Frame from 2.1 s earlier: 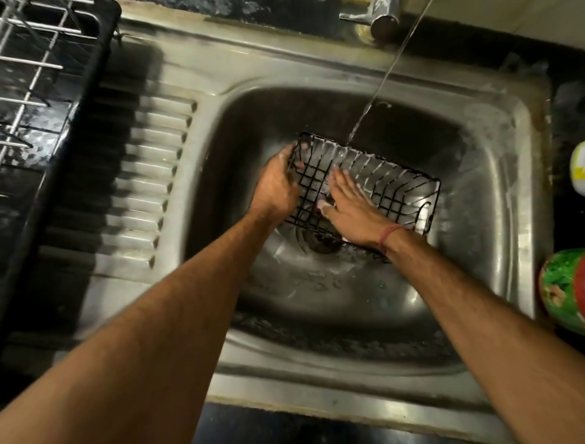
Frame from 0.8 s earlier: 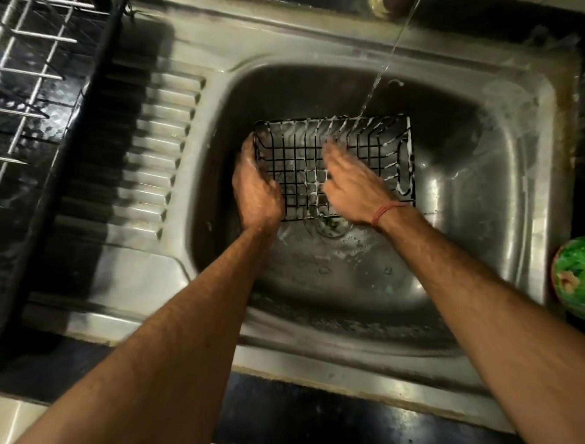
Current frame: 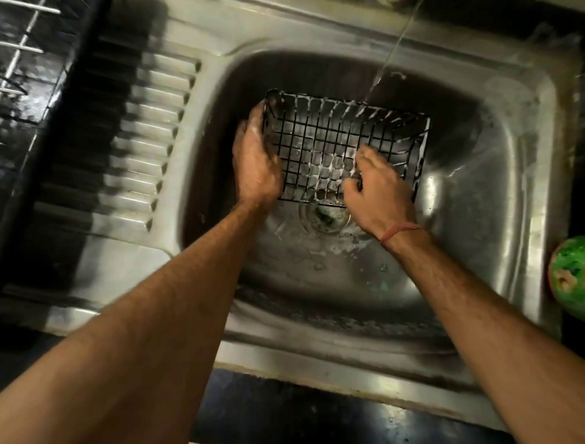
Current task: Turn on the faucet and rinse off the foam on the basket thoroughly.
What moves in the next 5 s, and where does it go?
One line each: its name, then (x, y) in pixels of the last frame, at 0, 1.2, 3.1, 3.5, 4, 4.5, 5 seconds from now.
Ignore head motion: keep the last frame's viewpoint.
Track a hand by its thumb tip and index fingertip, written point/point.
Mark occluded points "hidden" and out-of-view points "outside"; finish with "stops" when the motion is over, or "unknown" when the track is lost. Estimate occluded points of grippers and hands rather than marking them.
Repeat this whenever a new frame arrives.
black wire basket: (343, 151) (360, 152) (372, 153) (373, 155) (373, 154) (356, 150) (354, 148)
left hand: (260, 150)/(262, 107) (278, 132)/(281, 94) (279, 125)/(279, 94) (284, 128)/(286, 96) (286, 126)/(284, 95) (269, 128)/(266, 97) (266, 121)/(270, 105)
right hand: (348, 172)/(358, 144) (326, 184)/(325, 151) (338, 172)/(318, 158) (348, 180)/(319, 154) (342, 172)/(317, 143) (340, 172)/(337, 156) (322, 180)/(331, 170)

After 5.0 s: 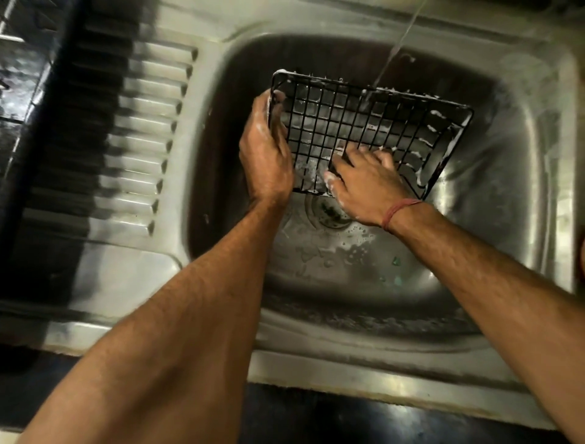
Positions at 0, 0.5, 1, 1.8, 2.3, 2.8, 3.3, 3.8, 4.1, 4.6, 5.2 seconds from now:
black wire basket: (364, 137) (341, 144) (341, 143) (343, 144) (349, 142) (359, 139) (352, 140) (336, 148) (329, 151) (310, 160) (303, 167)
left hand: (270, 112)/(273, 95) (252, 119)/(251, 108) (252, 118)/(246, 104) (253, 120)/(255, 110) (257, 114)/(257, 105) (269, 111)/(266, 94) (262, 124)/(256, 104) (250, 141)/(239, 116) (250, 168)/(232, 141) (254, 178)/(236, 151) (256, 158)/(213, 138)
right hand: (330, 172)/(337, 162) (347, 173)/(367, 128) (343, 169)/(356, 127) (356, 101)/(357, 94) (343, 166)/(336, 158) (363, 157)/(350, 145) (335, 168)/(343, 143) (345, 158)/(349, 124) (329, 172)/(337, 132) (365, 163)/(362, 141) (366, 175)/(345, 138)

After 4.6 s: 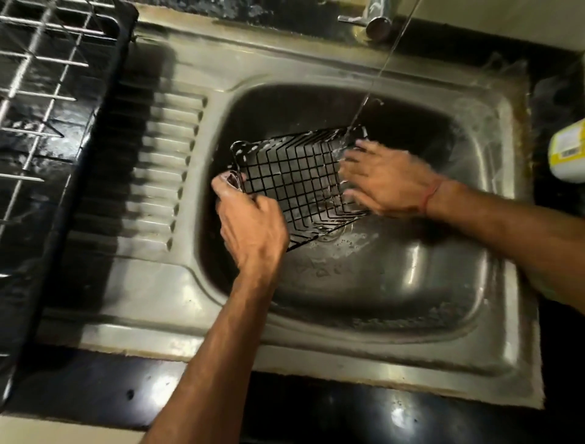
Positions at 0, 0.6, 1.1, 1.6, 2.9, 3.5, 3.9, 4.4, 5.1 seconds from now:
black wire basket: (300, 185) (294, 192) (301, 181) (300, 186) (336, 173) (349, 173) (373, 155) (386, 166) (379, 163)
left hand: (253, 200)/(238, 178) (255, 186)/(220, 169) (255, 149)/(239, 156) (260, 156)/(242, 157) (265, 147)/(265, 146) (291, 98)/(307, 123) (308, 116)/(330, 136) (308, 114)/(328, 133) (357, 115)/(344, 126)
right hand: (347, 186)/(345, 167) (349, 195)/(330, 164) (355, 195)/(335, 165) (357, 233)/(332, 204) (411, 158)/(393, 129) (370, 166)/(368, 125) (352, 151)/(351, 106) (337, 144)/(343, 106) (369, 121)/(371, 125)

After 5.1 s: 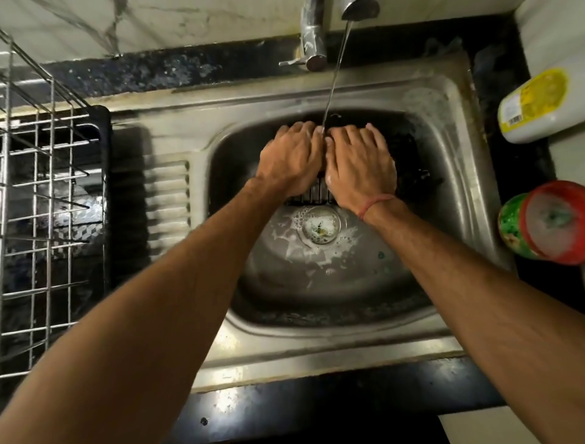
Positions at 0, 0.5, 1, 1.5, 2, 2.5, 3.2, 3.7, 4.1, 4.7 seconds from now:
black wire basket: (352, 170) (327, 171) (327, 173) (305, 181) (307, 184) (311, 178) (336, 169) (333, 169) (342, 169) (338, 163)
left hand: (320, 136)/(313, 143) (287, 137)/(283, 144) (284, 133)/(283, 146) (269, 164)/(255, 178) (260, 176)/(254, 190) (259, 172)/(255, 189) (334, 131)/(323, 143) (276, 127)/(277, 157) (270, 119)/(291, 159) (263, 140)/(283, 150)
right hand: (331, 141)/(336, 138) (302, 145)/(313, 140) (332, 168)/(336, 131) (309, 162)/(299, 144) (296, 155)/(296, 157) (297, 192)/(280, 155) (361, 167)/(364, 128) (361, 160)/(369, 128) (310, 174)/(306, 139) (312, 149)/(319, 119)

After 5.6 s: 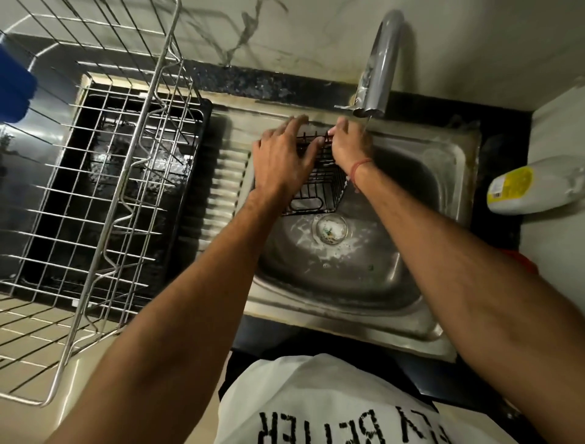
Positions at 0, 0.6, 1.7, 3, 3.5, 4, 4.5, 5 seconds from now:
black wire basket: (315, 174) (323, 175) (317, 182) (342, 179) (360, 179) (366, 171) (359, 173) (353, 172)
left hand: (318, 137)/(304, 122) (337, 145)/(301, 145) (333, 151)/(313, 122) (361, 147)/(365, 129) (360, 128)/(352, 142) (333, 128)/(344, 139) (338, 140)/(339, 149) (316, 143)/(320, 152)
right hand: (343, 119)/(329, 137) (359, 157)/(357, 161) (340, 174)/(348, 190) (365, 159)/(369, 135) (387, 147)/(379, 154) (412, 134)/(402, 145) (387, 127)/(385, 139) (366, 154)/(365, 126)

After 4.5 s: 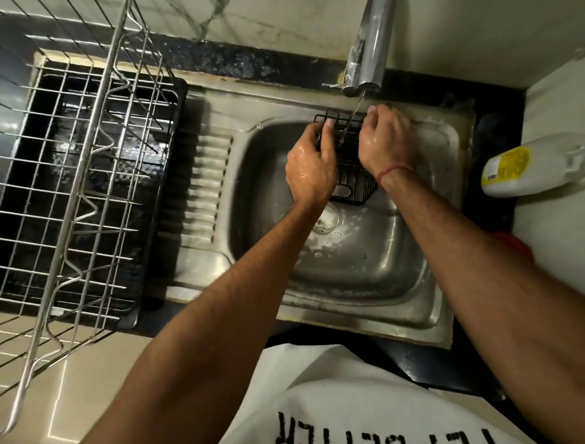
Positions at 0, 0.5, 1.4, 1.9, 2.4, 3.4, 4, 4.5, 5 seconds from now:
black wire basket: (350, 157) (344, 157) (333, 162) (324, 163) (324, 174) (326, 175) (328, 175) (326, 170) (320, 168)
left hand: (327, 121)/(328, 132) (303, 126)/(308, 135) (326, 206)/(296, 137) (315, 172)/(299, 137) (300, 179)/(292, 147) (303, 188)/(293, 151) (292, 181)/(290, 154) (319, 185)/(308, 139) (370, 150)/(371, 116)
right hand: (380, 107)/(376, 120) (358, 136)/(356, 105) (337, 105)/(343, 128) (321, 132)/(323, 108) (346, 153)/(348, 139) (343, 153)/(343, 144) (312, 147)/(316, 158) (338, 133)/(340, 151) (356, 148)/(346, 154)

